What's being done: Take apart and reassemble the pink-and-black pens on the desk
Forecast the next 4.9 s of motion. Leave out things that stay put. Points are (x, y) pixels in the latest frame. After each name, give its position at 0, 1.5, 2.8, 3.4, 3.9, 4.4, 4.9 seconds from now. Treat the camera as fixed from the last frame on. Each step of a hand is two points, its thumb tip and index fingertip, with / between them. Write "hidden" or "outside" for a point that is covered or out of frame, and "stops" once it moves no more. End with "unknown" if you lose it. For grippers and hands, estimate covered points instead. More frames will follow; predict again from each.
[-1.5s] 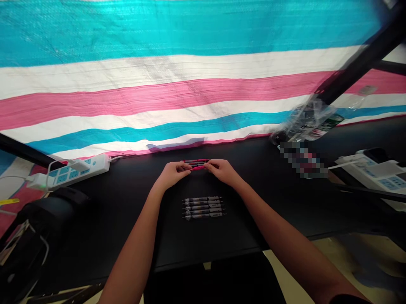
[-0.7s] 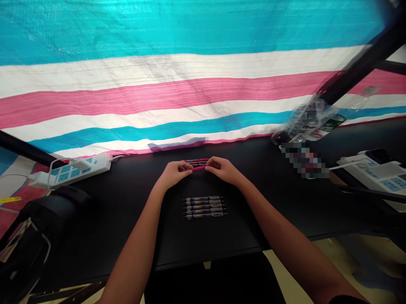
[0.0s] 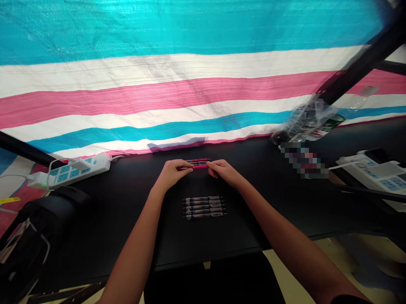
pink-and-black pen: (199, 166) (175, 161) stops
left hand: (193, 170)/(193, 168) (157, 155)/(165, 162) (157, 157)/(164, 161) (155, 159)/(161, 163) (153, 158)/(162, 164) (155, 158)/(163, 162) (157, 157)/(164, 163)
right hand: (205, 162)/(212, 175) (212, 162)/(208, 158) stops

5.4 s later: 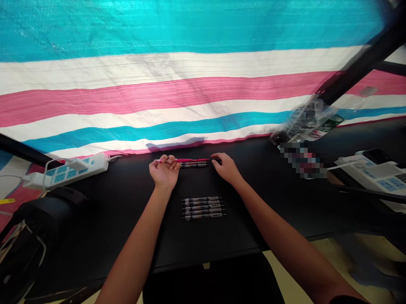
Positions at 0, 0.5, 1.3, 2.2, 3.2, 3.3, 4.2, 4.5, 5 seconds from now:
pink-and-black pen: (175, 160) (177, 160) (176, 160) (176, 160) (181, 161) (185, 162) (188, 163) stops
left hand: (157, 157)/(163, 163) (159, 157)/(165, 162) (158, 156)/(164, 162) (158, 156)/(164, 161) (160, 155)/(169, 160) (162, 155)/(172, 161) (170, 156)/(176, 162) stops
right hand: (214, 161)/(210, 158) (213, 161)/(210, 158) (213, 161)/(210, 158) (213, 161)/(210, 158) (208, 159)/(204, 159) (204, 163)/(199, 162) (200, 168)/(199, 165) stops

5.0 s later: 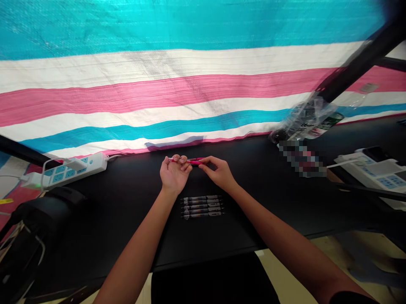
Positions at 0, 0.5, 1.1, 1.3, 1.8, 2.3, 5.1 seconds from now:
left hand: (169, 155)/(174, 161) (168, 154)/(175, 162) (169, 155)/(174, 162) (168, 155)/(174, 162) (166, 152)/(178, 160) (181, 159)/(182, 161) unknown
right hand: (199, 166)/(199, 164) (198, 166)/(199, 164) (198, 166)/(199, 164) (198, 166)/(199, 164) (199, 165)/(199, 163) (205, 161)/(204, 162) (206, 195)/(205, 192)

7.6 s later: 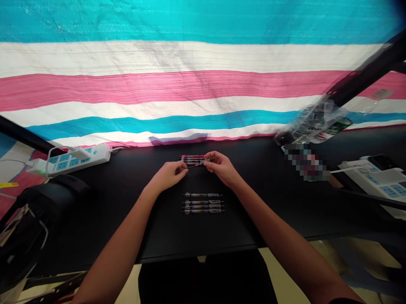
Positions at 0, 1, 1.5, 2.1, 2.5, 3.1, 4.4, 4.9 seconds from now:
right hand: (203, 163)/(205, 159) (199, 168)/(200, 167) (201, 166)/(200, 166) (200, 167)/(198, 165) (199, 168)/(201, 168) (200, 166)/(201, 168) stops

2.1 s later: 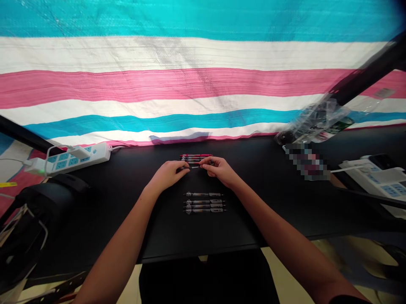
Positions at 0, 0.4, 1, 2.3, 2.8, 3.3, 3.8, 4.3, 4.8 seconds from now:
right hand: (202, 166)/(199, 164) (201, 167)/(202, 167) (201, 165)/(202, 167) (201, 168)/(202, 166) (201, 167)/(199, 166) (200, 169)/(202, 167) (199, 169)/(199, 168) (211, 155)/(203, 158) (211, 155)/(206, 158)

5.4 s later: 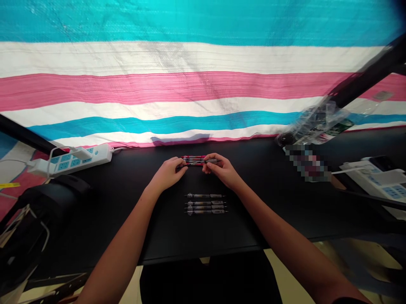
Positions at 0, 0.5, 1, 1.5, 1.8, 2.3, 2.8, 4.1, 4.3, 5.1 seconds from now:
left hand: (186, 168)/(185, 169) (187, 170)/(187, 170) (188, 171)/(190, 171) (192, 173)/(187, 177) (188, 173)/(190, 167) (190, 168)/(190, 169) (184, 162)/(187, 154) (186, 162)/(181, 158) (186, 162)/(182, 159) (188, 167)/(187, 164)
right hand: (206, 163)/(205, 160) (206, 165)/(204, 163) (202, 168)/(200, 166) (199, 172)/(198, 168) (201, 169)/(200, 168) (201, 171)/(203, 168) (203, 166)/(202, 168) (204, 163)/(204, 166) (202, 166)/(204, 163) (206, 162)/(205, 165)

